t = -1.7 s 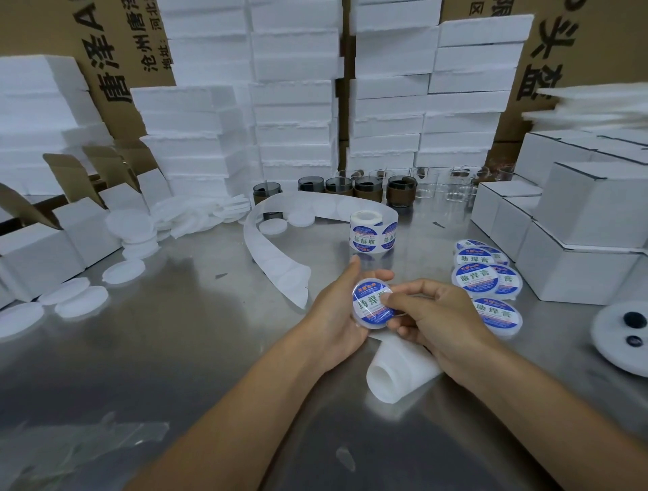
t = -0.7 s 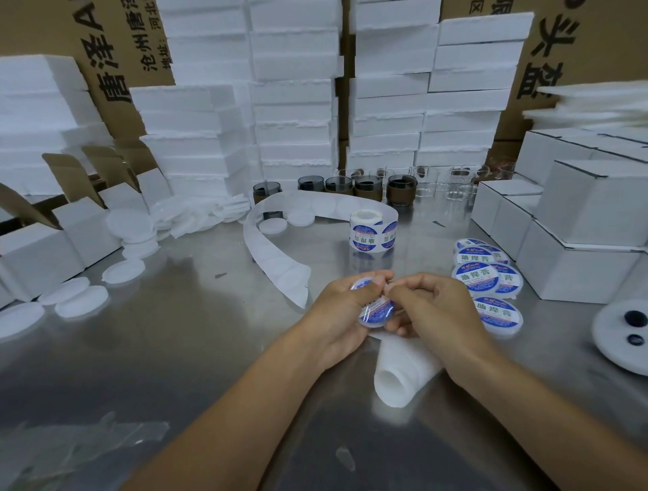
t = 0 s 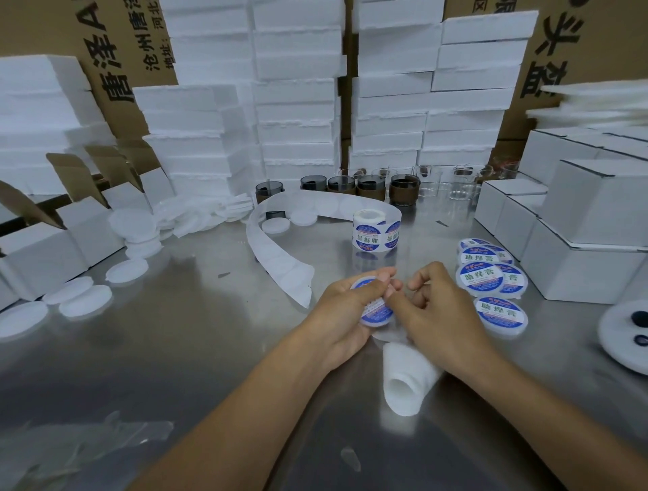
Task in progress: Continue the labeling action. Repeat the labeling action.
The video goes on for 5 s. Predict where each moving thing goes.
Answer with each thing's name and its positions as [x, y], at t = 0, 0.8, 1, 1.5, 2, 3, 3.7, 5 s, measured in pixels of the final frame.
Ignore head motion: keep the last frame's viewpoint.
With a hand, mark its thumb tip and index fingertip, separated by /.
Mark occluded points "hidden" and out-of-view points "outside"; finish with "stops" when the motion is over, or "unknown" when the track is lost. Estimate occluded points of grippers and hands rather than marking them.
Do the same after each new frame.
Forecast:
round white plastic lid: [373, 303] [376, 293] [395, 280] [395, 282] [397, 273] [449, 285] stops
round white plastic lid: [128, 270] [128, 270] [128, 270] [128, 270] [128, 270] [128, 270] [128, 270] [312, 243]
curled label backing strip: [408, 378] [408, 378] [408, 378] [408, 378] [408, 378] [408, 378] [408, 378] [380, 351]
round blue and white label: hidden hidden hidden hidden hidden hidden [342, 285] [378, 294]
left hand: [388, 280]/[397, 275] [389, 279]/[394, 270] [394, 283]/[400, 275] [402, 298]/[400, 277] [391, 280]/[398, 271] [358, 277]/[356, 288] [243, 237]/[251, 244] [306, 237]/[323, 227]
right hand: [385, 285]/[407, 286] [379, 293]/[382, 271] [394, 279]/[402, 267] [404, 268]/[406, 274] [407, 267]/[404, 252] [391, 291]/[377, 271] [377, 294]/[369, 288] [376, 296]/[373, 281]

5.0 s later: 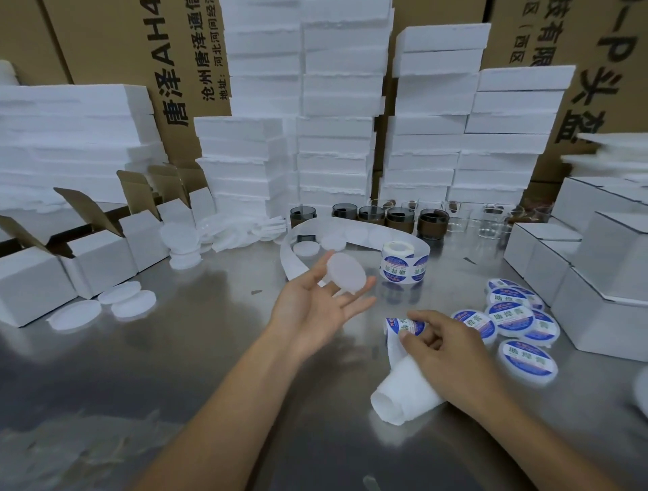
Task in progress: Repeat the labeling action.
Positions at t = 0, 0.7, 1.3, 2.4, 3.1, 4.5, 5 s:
round white plastic lid: [346, 272] [359, 291] [371, 304] [368, 304] [366, 300] [387, 310] [391, 320]
curled label backing strip: [407, 383] [419, 385] [416, 370] [397, 357] [394, 355] [419, 395] [419, 395]
round blue and white label: [404, 326] [412, 327] [433, 314] [405, 318] [403, 318] [430, 267] [404, 312]
left hand: [340, 265]/[356, 257] [354, 269]/[371, 263] [368, 271]/[386, 281] [400, 308]/[385, 296] [397, 306]/[381, 294] [382, 276]/[405, 290] [369, 279]/[426, 301]
right hand: [402, 328]/[399, 312] [401, 331]/[414, 322] [416, 318]/[421, 307] [409, 331]/[407, 304] [413, 327]/[416, 321] [418, 317]/[414, 273] [416, 308]/[409, 317]

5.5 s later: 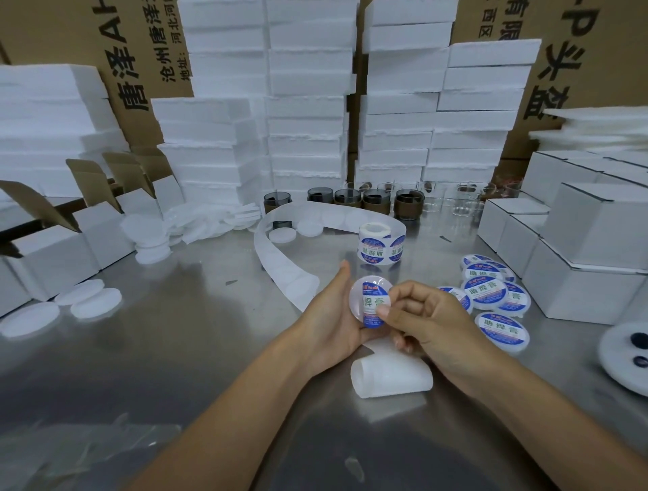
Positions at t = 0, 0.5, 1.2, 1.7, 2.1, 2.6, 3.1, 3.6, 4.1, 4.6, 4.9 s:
round white plastic lid: [371, 301] [374, 303] [378, 305] [381, 307] [384, 309] [387, 301] [391, 300] [387, 295] [384, 297] [488, 283] [479, 292]
round blue and white label: [376, 302] [377, 302] [378, 305] [381, 307] [384, 309] [387, 301] [391, 300] [387, 295] [384, 297] [488, 282] [479, 291]
left hand: [349, 262]/[393, 288] [349, 265]/[390, 288] [388, 307]/[399, 297] [384, 293]/[402, 292] [386, 295]/[406, 289] [391, 287]/[405, 286] [408, 318]/[408, 293] [385, 281]/[398, 283] [374, 268]/[395, 280] [376, 271]/[396, 285] [363, 271]/[373, 288]
right hand: [374, 308]/[380, 306] [382, 301]/[387, 299] [383, 304]/[389, 302] [389, 296]/[394, 305] [391, 295]/[410, 284] [392, 287]/[389, 300] [400, 278]/[401, 298] [390, 291]/[392, 273] [393, 291]/[392, 268] [502, 275]/[509, 263] [491, 268]/[493, 256]

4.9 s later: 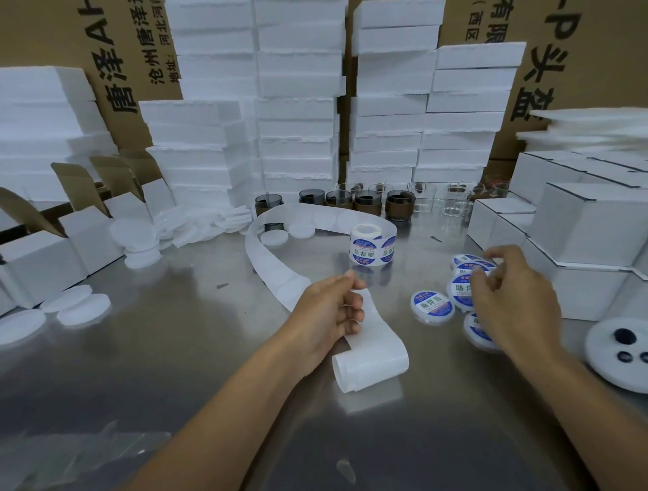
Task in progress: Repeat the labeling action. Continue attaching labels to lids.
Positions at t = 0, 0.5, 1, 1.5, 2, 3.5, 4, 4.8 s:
round white plastic lid: [66, 298] [66, 298] [66, 298] [60, 298] [175, 267] [333, 314] [333, 309] [333, 308]
curled label backing strip: [372, 354] [372, 354] [368, 349] [363, 348] [367, 345] [370, 350] [365, 357] [359, 345]
round blue and white label: hidden hidden hidden hidden hidden [375, 286] [362, 293] [366, 296]
left hand: [353, 273]/[364, 289] [363, 290]/[360, 303] [270, 266]/[276, 272] [89, 315]/[83, 304] [182, 258]/[191, 272] [355, 287]/[360, 292] [365, 289]/[359, 295] [361, 295]/[370, 278]
right hand: [479, 268]/[481, 256] [382, 283]/[369, 278] [377, 298]/[362, 300] [367, 301]/[360, 309] [372, 307]/[365, 307] [389, 306]/[388, 299] [375, 310]/[377, 306] [372, 291]/[364, 273]

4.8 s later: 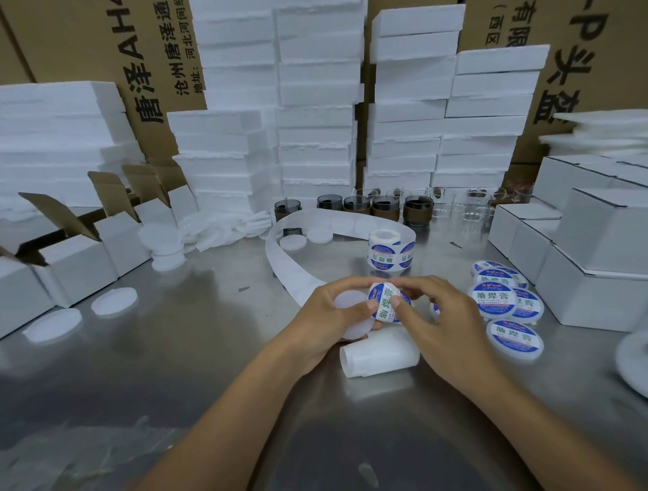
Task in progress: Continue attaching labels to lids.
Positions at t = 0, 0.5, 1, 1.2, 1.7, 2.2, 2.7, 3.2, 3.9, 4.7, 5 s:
round white plastic lid: [353, 313] [355, 316] [364, 312] [364, 312] [354, 310] [347, 287] [388, 322] [375, 313] [374, 314] [371, 310] [369, 309]
curled label backing strip: [380, 350] [384, 353] [391, 353] [395, 351] [391, 338] [409, 337] stops
round blue and white label: [386, 302] [386, 306] [392, 299] [394, 296] [415, 277] [421, 273] [390, 286] [374, 298] [375, 301] stops
left hand: [381, 300]/[390, 284] [378, 286]/[386, 297] [383, 285]/[390, 297] [386, 285]/[390, 296] [369, 282]/[376, 287] [342, 246]/[357, 259] [373, 268]/[412, 292] [357, 264]/[404, 288] [353, 264]/[406, 294] [349, 264]/[395, 287] [353, 264]/[396, 288]
right hand: [392, 297]/[385, 278] [393, 297]/[394, 273] [385, 294]/[383, 290] [395, 286]/[393, 295] [431, 270]/[424, 277] [442, 258]/[441, 268] [400, 285]/[407, 292] [383, 294]/[393, 309] [386, 297]/[397, 316] [371, 315]/[383, 318] [372, 313]/[386, 320]

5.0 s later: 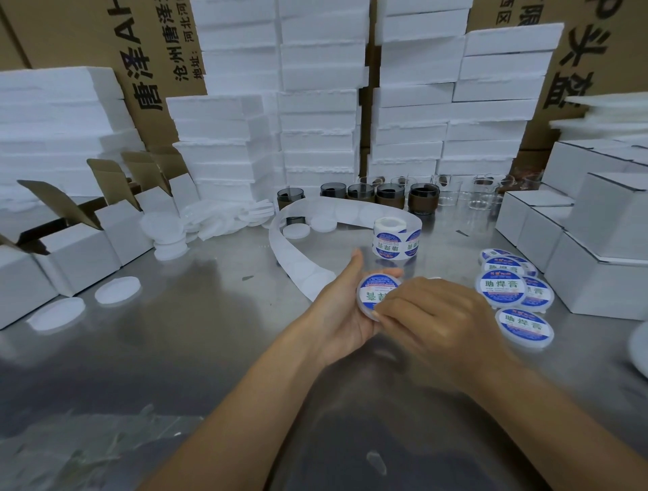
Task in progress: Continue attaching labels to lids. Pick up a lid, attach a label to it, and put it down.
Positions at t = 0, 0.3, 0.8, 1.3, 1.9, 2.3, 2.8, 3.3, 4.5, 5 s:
round white plastic lid: [379, 297] [381, 298] [378, 295] [385, 281] [402, 291] [407, 281] [400, 271] [405, 268] [518, 288] [518, 288]
curled label backing strip: [418, 325] [418, 325] [418, 325] [418, 325] [418, 325] [418, 325] [418, 325] [418, 325] [417, 307] [395, 294]
round blue and white label: [379, 293] [382, 293] [374, 288] [385, 281] [402, 291] [407, 281] [400, 271] [405, 268] [518, 287] [518, 287]
left hand: [359, 252]/[403, 276] [384, 275]/[403, 275] [385, 273]/[402, 272] [400, 282]/[405, 255] [398, 272]/[406, 271] [408, 282]/[401, 260] [391, 259]/[390, 248] [394, 269]/[395, 241] [361, 264]/[373, 256] [351, 264]/[361, 251]
right hand: [379, 301]/[393, 309] [380, 299]/[393, 310] [377, 298]/[380, 298] [430, 255]/[424, 263] [403, 270]/[404, 273] [417, 261]/[414, 266] [397, 278]/[409, 255] [417, 265]/[417, 257] [400, 327]/[397, 280] [385, 305]/[374, 278]

